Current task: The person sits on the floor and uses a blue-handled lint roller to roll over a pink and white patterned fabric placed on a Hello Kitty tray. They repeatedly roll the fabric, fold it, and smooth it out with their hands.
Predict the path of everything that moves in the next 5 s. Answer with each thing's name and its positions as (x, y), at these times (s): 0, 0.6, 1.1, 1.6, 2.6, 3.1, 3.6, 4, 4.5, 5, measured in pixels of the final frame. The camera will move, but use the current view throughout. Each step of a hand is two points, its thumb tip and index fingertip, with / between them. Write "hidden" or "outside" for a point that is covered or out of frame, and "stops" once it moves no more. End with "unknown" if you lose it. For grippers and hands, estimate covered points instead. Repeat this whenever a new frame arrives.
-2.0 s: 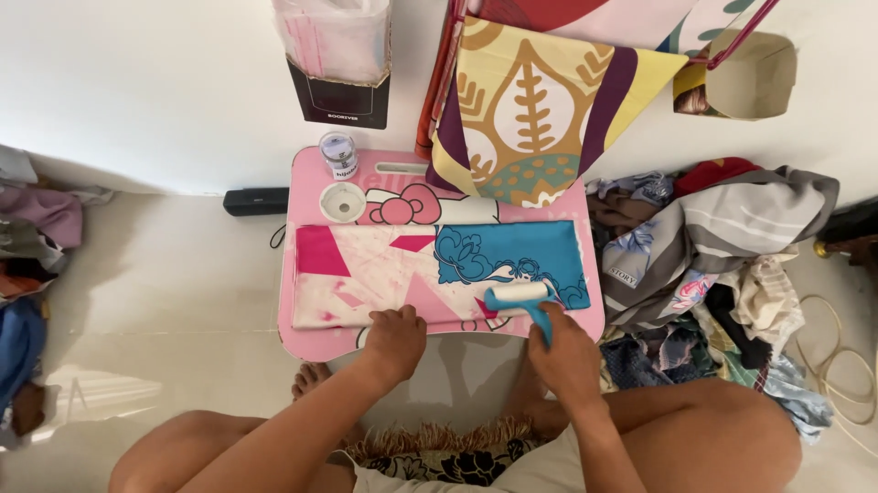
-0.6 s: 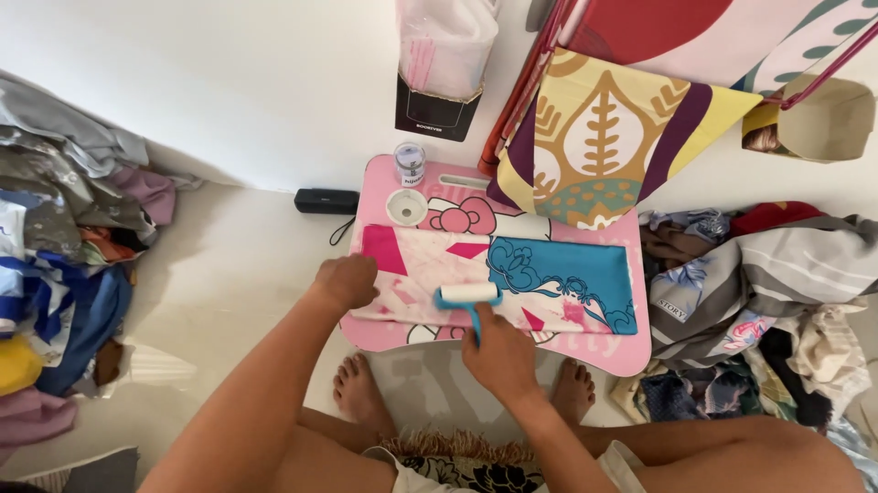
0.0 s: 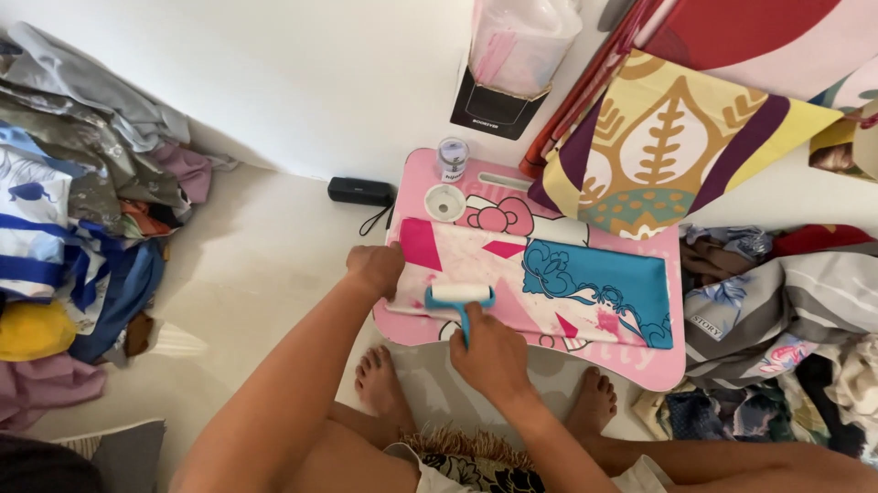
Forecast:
blue-handled lint roller: (461, 304) (480, 293) (456, 282) (443, 266) (646, 309) (670, 327) (606, 257) (694, 279) (668, 311) (657, 325)
left hand: (388, 299)/(388, 258) (391, 294)/(383, 269) (394, 261)/(389, 252) (404, 274)/(404, 254) (384, 293)/(395, 259) (390, 293)/(395, 258) (416, 279)/(423, 238) (415, 282)/(421, 237) (408, 291)/(424, 238) (403, 296)/(420, 247)
right hand: (463, 331)/(469, 312) (512, 305)/(499, 287) (487, 307)/(475, 280) (476, 282)/(464, 261) (659, 342)/(666, 320) (690, 351)/(691, 329) (645, 269)/(628, 254) (733, 293)/(721, 277) (710, 328)/(694, 310) (672, 358)/(679, 333)

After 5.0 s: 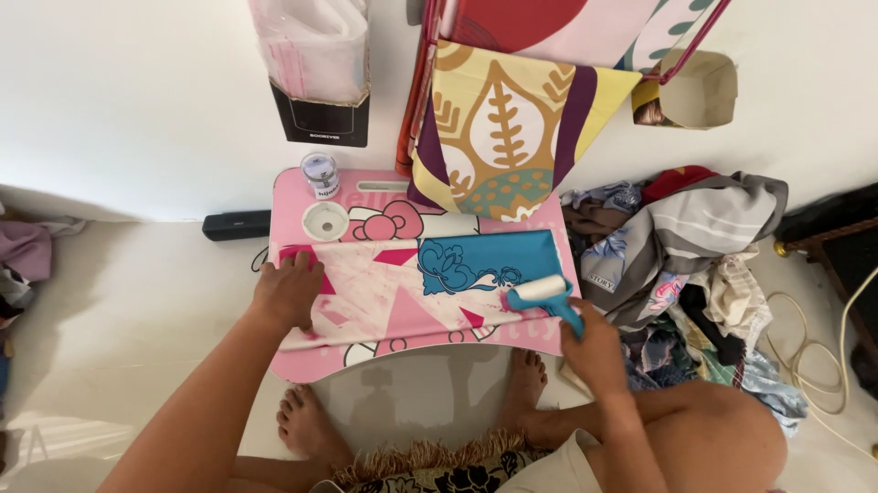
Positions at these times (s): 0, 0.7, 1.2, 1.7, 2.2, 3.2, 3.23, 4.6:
blue-handled lint roller: (546, 297) (480, 294) (433, 303) (390, 294) (353, 288) (352, 317) (342, 318) (534, 246)
left hand: (302, 327)/(311, 272) (299, 336)/(309, 282) (296, 336)/(302, 285) (296, 333)/(293, 284) (291, 332)/(285, 279) (293, 310)/(277, 265) (292, 305)/(276, 264) (300, 316)/(304, 264)
right hand: (563, 324)/(566, 300) (487, 323)/(491, 301) (441, 327)/(449, 310) (391, 325)/(400, 303) (353, 318)/(364, 300) (386, 323)/(368, 307) (377, 325)/(359, 308) (565, 250)/(553, 236)

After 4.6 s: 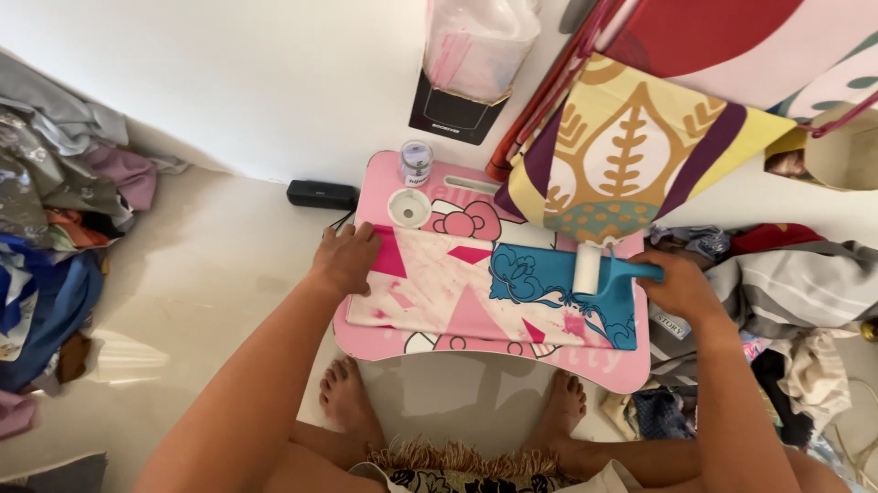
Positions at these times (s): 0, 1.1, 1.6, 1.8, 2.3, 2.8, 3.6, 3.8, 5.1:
blue-handled lint roller: (605, 270) (619, 329) (609, 276) (607, 304) (587, 285) (498, 308) (621, 316) (641, 314) (580, 270)
left hand: (362, 293)/(373, 244) (357, 279)/(363, 247) (358, 276)/(360, 243) (341, 287)/(346, 243) (340, 298)/(336, 253) (355, 299)/(337, 246) (348, 314)/(322, 286) (343, 306)/(324, 278) (379, 309)/(381, 272)
right hand: (640, 281)/(628, 263) (628, 364)/(635, 340) (617, 302)/(620, 285) (620, 329)/(620, 309) (610, 311)/(607, 286) (532, 321)/(517, 303) (659, 330)/(641, 311) (681, 340)/(668, 314) (590, 298)/(590, 281)

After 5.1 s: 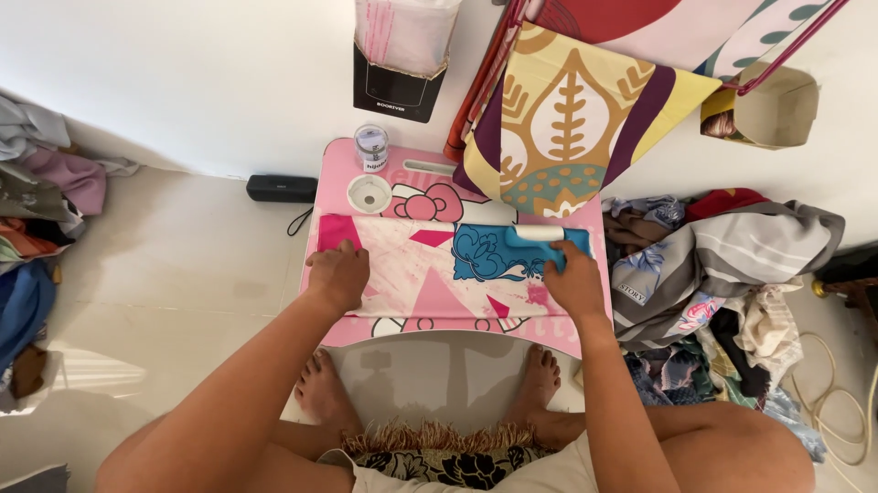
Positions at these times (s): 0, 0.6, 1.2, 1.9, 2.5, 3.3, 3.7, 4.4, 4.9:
blue-handled lint roller: (540, 241) (514, 244) (443, 245) (372, 247) (359, 268) (604, 267) (587, 243) (481, 228) (592, 241)
left hand: (349, 294)/(349, 258) (359, 297)/(352, 259) (349, 287)/(343, 261) (309, 296)/(300, 260) (313, 289)/(306, 251) (312, 276)/(318, 233) (333, 294)/(343, 239) (358, 285)/(359, 228) (352, 288)/(355, 227)
right hand: (551, 267)/(551, 251) (524, 268)/(524, 253) (450, 273)/(452, 254) (370, 276)/(378, 261) (388, 285)/(379, 261) (635, 275)/(623, 260) (617, 251)/(607, 237) (511, 237)/(497, 223) (618, 249)/(610, 233)

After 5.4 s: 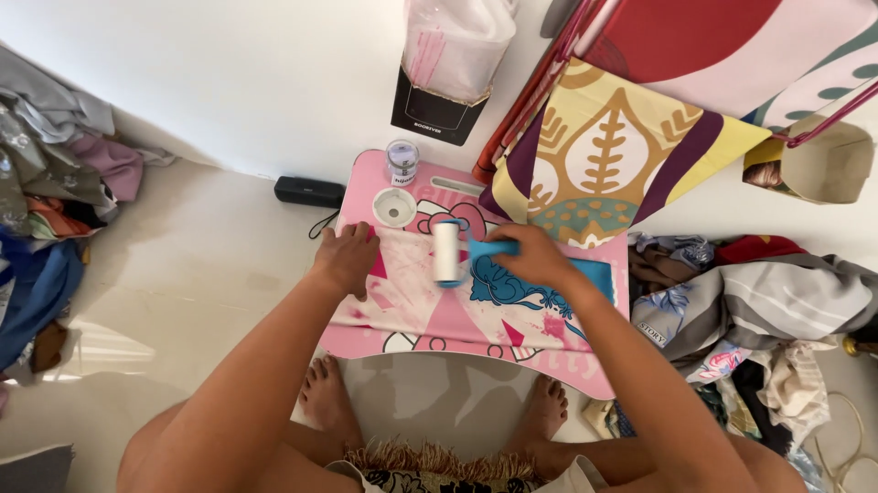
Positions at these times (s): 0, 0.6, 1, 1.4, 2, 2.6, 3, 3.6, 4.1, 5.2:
blue-handled lint roller: (462, 251) (622, 286) (534, 292) (565, 315) (662, 302) (846, 197) (795, 197) (801, 195) stops
pink, white and teal patterned fabric: (472, 290) (472, 290) (472, 290) (472, 290) (472, 290) (472, 290) (458, 297) (468, 295) (469, 298) (497, 295)
left hand: (358, 298)/(369, 243) (345, 298)/(366, 241) (336, 308)/(351, 247) (327, 310)/(338, 248) (326, 308)/(335, 257) (329, 284)/(322, 244) (337, 283)/(310, 230) (330, 285)/(310, 272) (321, 273)/(314, 274) (436, 279)/(423, 270)
right hand: (496, 259)/(486, 243) (651, 300)/(643, 280) (574, 304)/(562, 285) (602, 321)/(587, 308) (715, 325)/(701, 299) (839, 239)/(861, 223) (790, 234)/(809, 221) (793, 242)/(847, 223) (791, 271)/(838, 249) (435, 248)/(417, 257)

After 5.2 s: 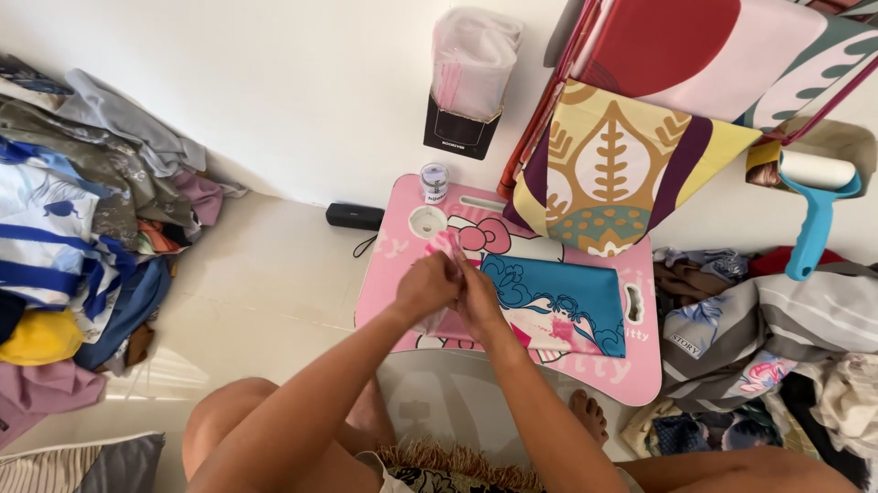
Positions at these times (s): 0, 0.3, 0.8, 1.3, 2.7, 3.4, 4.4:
pink, white and teal patterned fabric: (514, 294) (517, 298) (534, 300) (515, 291) (491, 283) (497, 282) (502, 285)
left hand: (460, 283)/(450, 275) (489, 328)/(482, 308) (504, 372)/(499, 358) (433, 217)/(406, 233) (372, 248)/(368, 238) (367, 243)/(366, 236) (358, 298)/(364, 292)
right hand: (460, 255)/(444, 264) (475, 282)/(475, 281) (507, 271)/(505, 265) (429, 265)/(423, 254) (594, 281)/(599, 279) (608, 290)/(612, 280) (624, 347)/(624, 341)

